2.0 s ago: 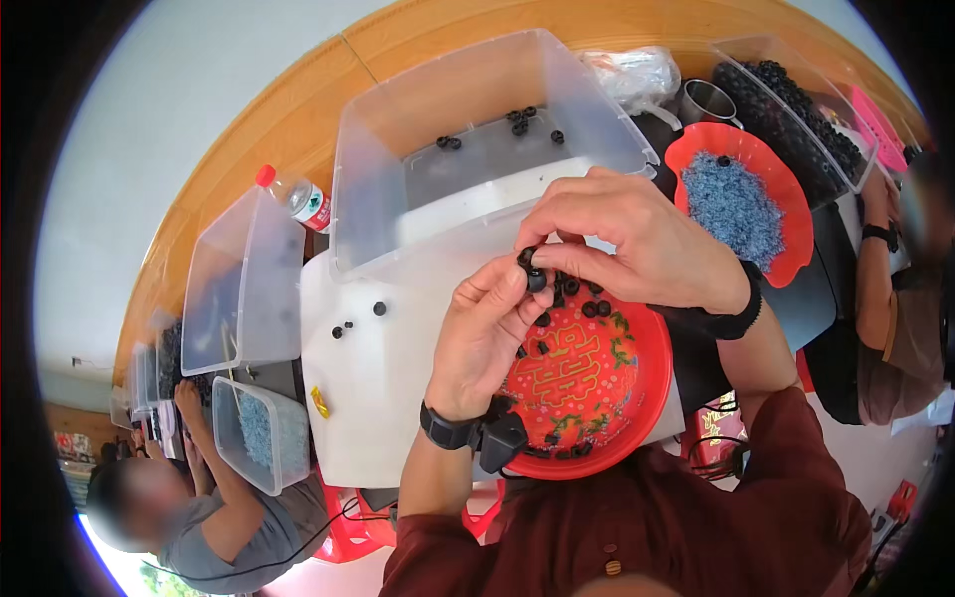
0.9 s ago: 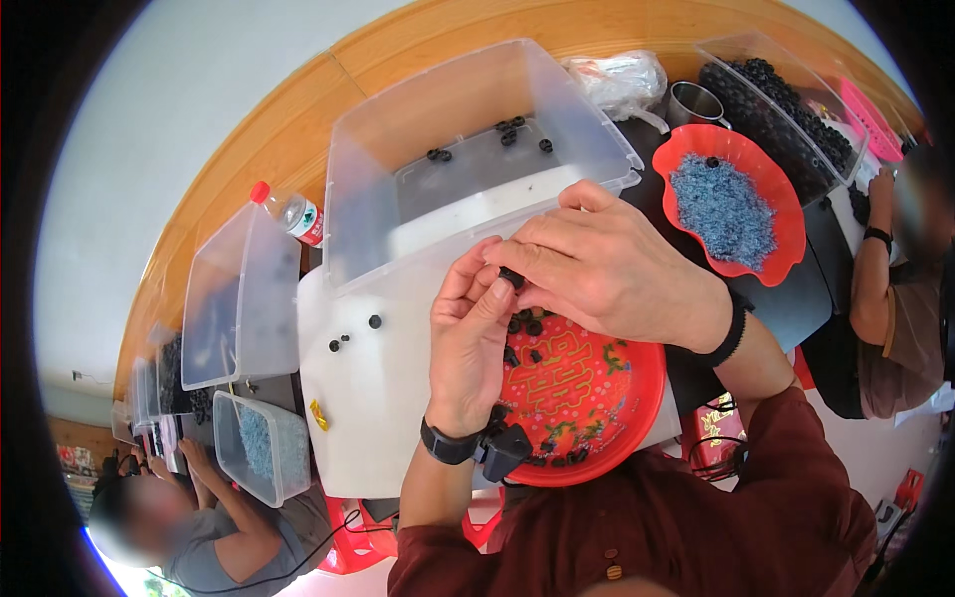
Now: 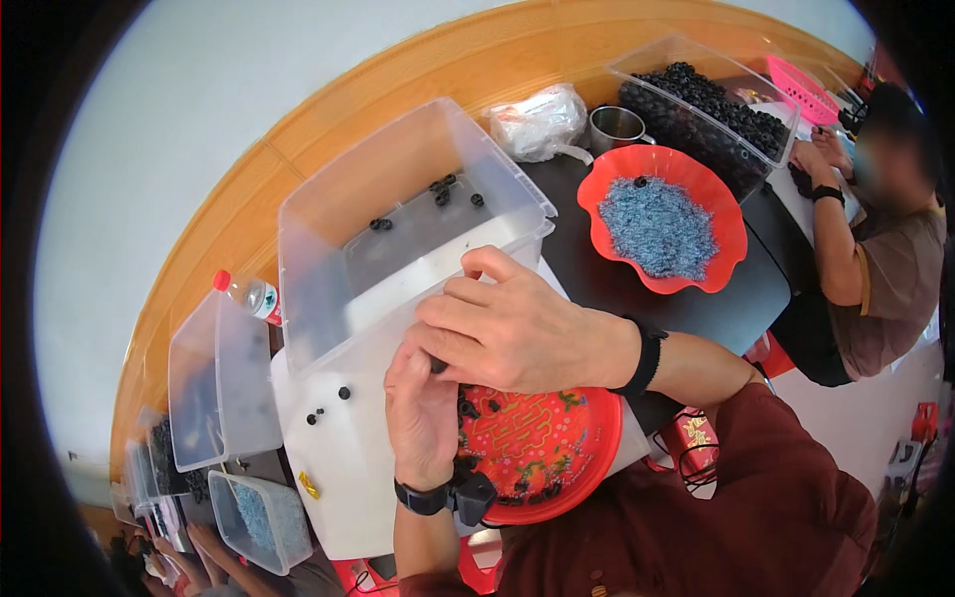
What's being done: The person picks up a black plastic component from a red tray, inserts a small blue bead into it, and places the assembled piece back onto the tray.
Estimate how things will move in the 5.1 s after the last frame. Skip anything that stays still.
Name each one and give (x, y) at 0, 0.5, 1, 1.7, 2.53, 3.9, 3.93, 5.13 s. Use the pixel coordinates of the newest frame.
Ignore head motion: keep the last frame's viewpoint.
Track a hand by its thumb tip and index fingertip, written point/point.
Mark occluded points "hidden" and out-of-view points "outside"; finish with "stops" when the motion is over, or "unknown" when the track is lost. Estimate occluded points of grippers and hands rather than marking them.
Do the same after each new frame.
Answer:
small black plastic component: (437, 364) (450, 349) (447, 354) (469, 400) (498, 457) (538, 485) (538, 484) (560, 470)
left hand: (410, 357)/(429, 315) (430, 341)/(451, 322) (421, 353)/(442, 314) (481, 407)/(475, 385) (472, 449)/(498, 427) (503, 492)/(531, 472) (505, 488)/(533, 469) (541, 469)/(549, 451)
right hand: (450, 364)/(432, 338) (459, 358)/(435, 328) (456, 364)/(425, 331) (501, 403)/(473, 379) (504, 463)/(481, 441) (549, 487)/(510, 475) (550, 487)/(511, 474) (572, 463)/(546, 463)

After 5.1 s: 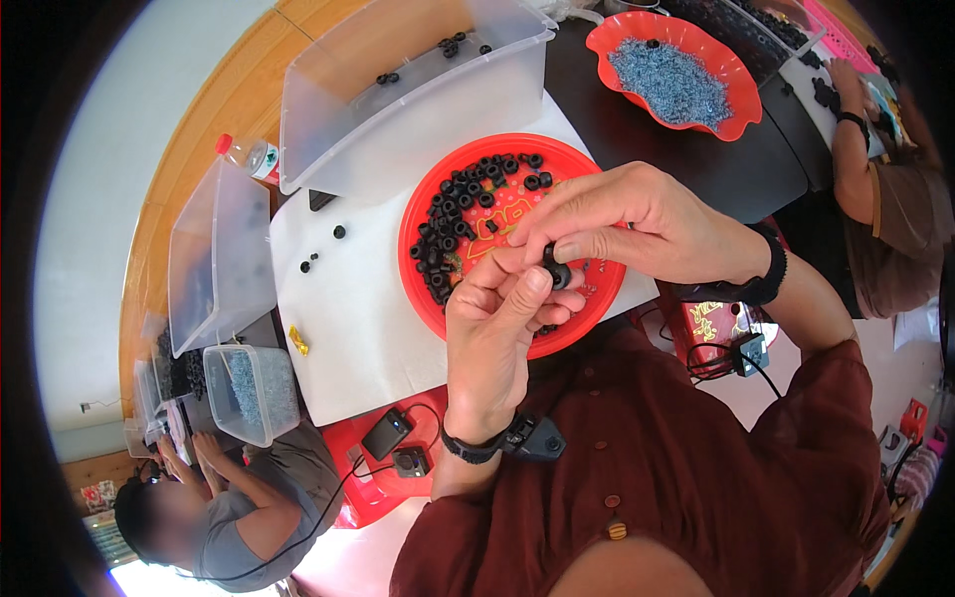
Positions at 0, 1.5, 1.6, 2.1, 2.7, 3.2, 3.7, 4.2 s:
small black plastic component: (555, 269) (546, 264) (548, 266) (550, 269) (567, 250) (553, 263) (549, 275) (547, 274)
left hand: (535, 269)/(545, 253) (531, 269)/(530, 237) (529, 270)/(528, 238) (542, 274)/(547, 253) (534, 262)/(564, 240) (518, 278)/(552, 260) (515, 264)/(552, 253) (528, 286)/(549, 269)
right hand: (569, 253)/(539, 251) (547, 278)/(520, 237) (542, 284)/(515, 234) (552, 288)/(530, 240) (569, 287)/(539, 222) (556, 307)/(526, 239) (554, 309)/(520, 247) (552, 302)/(518, 252)

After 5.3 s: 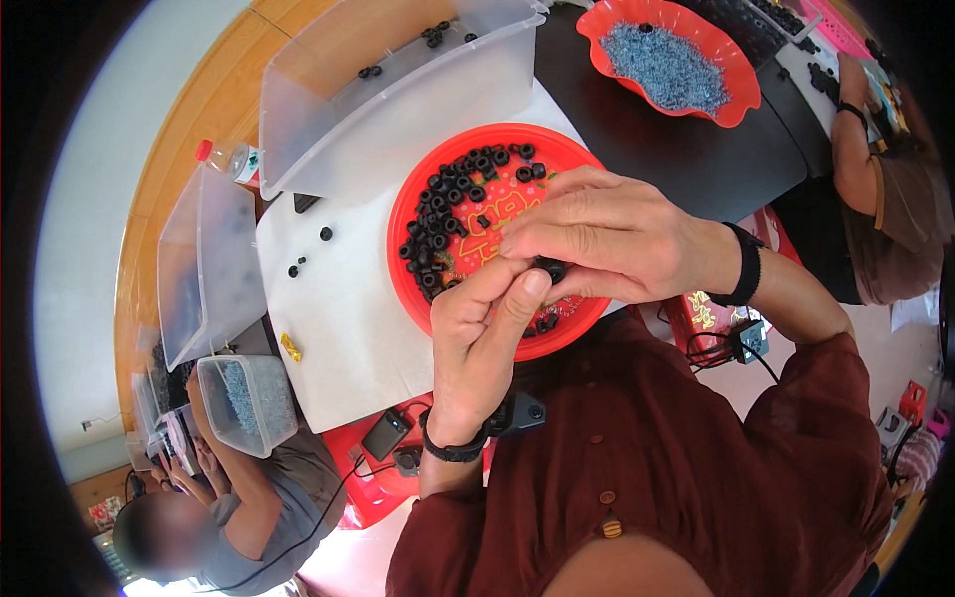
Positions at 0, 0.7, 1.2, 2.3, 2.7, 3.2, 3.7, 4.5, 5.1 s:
small black plastic component: (549, 269) (522, 258) (514, 257) (511, 253) (519, 257) (534, 256) (527, 253) (534, 250) (515, 245)
left hand: (537, 278)/(550, 259) (499, 262)/(509, 239) (499, 267)/(491, 254) (485, 253)/(495, 233) (493, 257)/(502, 236) (517, 258)/(518, 230) (518, 261)/(510, 224) (514, 257)/(515, 225) (500, 257)/(501, 221)
right hand: (556, 297)/(518, 242) (533, 276)/(505, 250) (528, 235)/(505, 236) (517, 276)/(499, 224) (522, 269)/(506, 222) (535, 266)/(515, 230) (531, 277)/(511, 226) (538, 269)/(513, 226) (536, 268)/(512, 208)

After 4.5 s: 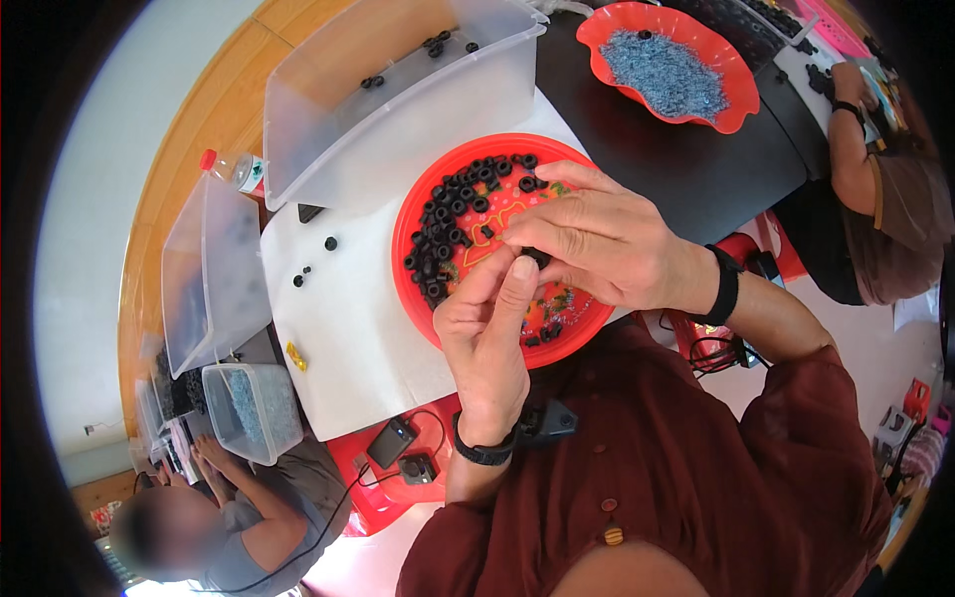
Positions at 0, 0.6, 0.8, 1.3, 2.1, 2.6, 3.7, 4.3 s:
small black plastic component: (536, 258) (517, 254) (489, 258) (506, 279) (525, 248) (529, 254) (503, 253) (530, 264)
left hand: (516, 266)/(516, 234) (503, 265)/(503, 231) (487, 265)/(483, 233) (516, 274)/(505, 241) (513, 261)/(508, 230) (509, 267)/(506, 235) (492, 262)/(492, 237) (501, 264)/(528, 243)
right hand: (540, 277)/(515, 235) (538, 277)/(514, 218) (545, 231)/(532, 243) (504, 252)/(571, 288) (526, 220)/(571, 267) (531, 223)/(575, 272) (526, 224)/(567, 265) (538, 248)/(525, 238)

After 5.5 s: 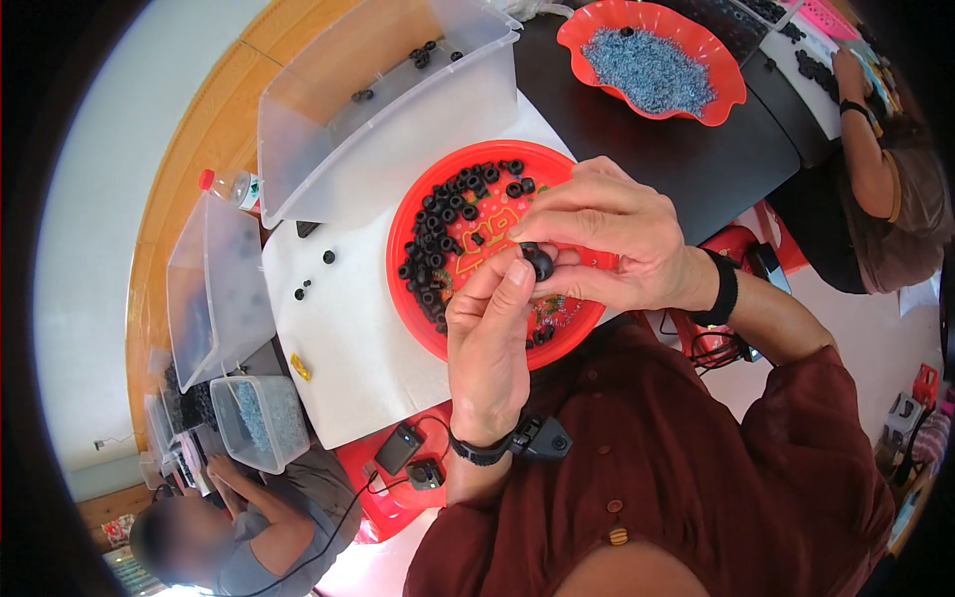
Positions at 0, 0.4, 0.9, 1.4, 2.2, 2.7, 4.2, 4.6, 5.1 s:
small black plastic component: (536, 261) (541, 262) (506, 258) (532, 281) (542, 271) (541, 265) (533, 241) (539, 249) (540, 241)
left hand: (514, 273)/(538, 244) (516, 263)/(534, 237) (509, 269)/(501, 239) (535, 284)/(525, 252) (535, 276)/(530, 249) (531, 277)/(528, 253) (522, 253)/(527, 233) (522, 253)/(531, 233) (534, 252)/(538, 225)
right hand: (545, 291)/(528, 232) (540, 280)/(534, 233) (545, 222)/(537, 250) (523, 250)/(583, 306) (541, 249)/(594, 279) (540, 233)/(590, 279) (530, 218)/(565, 266) (532, 218)/(579, 259) (533, 219)/(585, 254)

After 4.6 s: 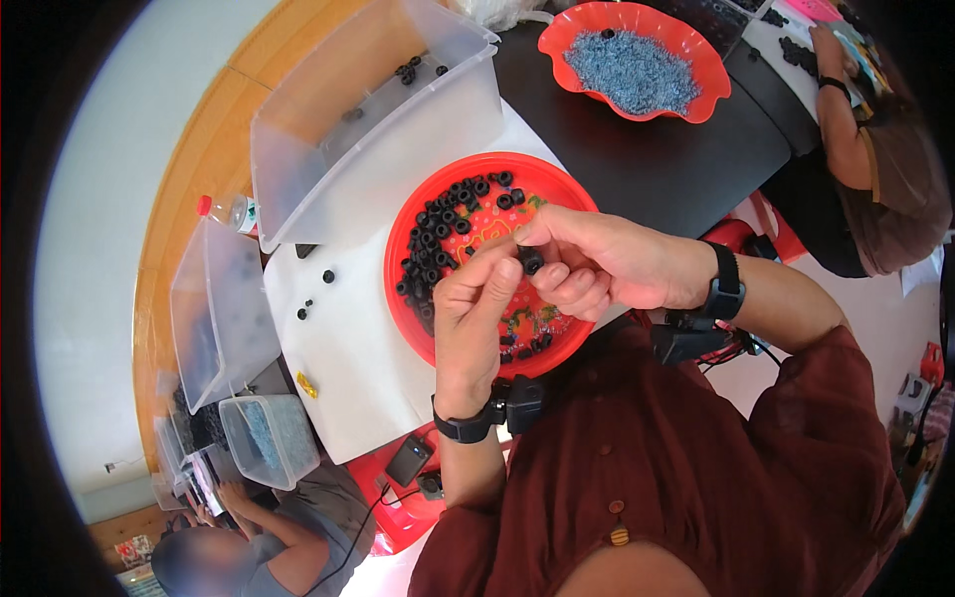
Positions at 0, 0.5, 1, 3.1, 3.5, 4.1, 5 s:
left hand: (514, 265)/(522, 244) (526, 262)/(528, 235) (508, 259)/(520, 236) (501, 253)/(519, 230) (502, 256)/(516, 234) (499, 261)/(509, 232) (498, 256)/(507, 226)
right hand: (521, 230)/(569, 267) (521, 231)/(575, 261) (526, 228)/(563, 265) (535, 272)/(510, 226) (531, 274)/(511, 226) (534, 269)/(511, 224) (525, 264)/(500, 223)

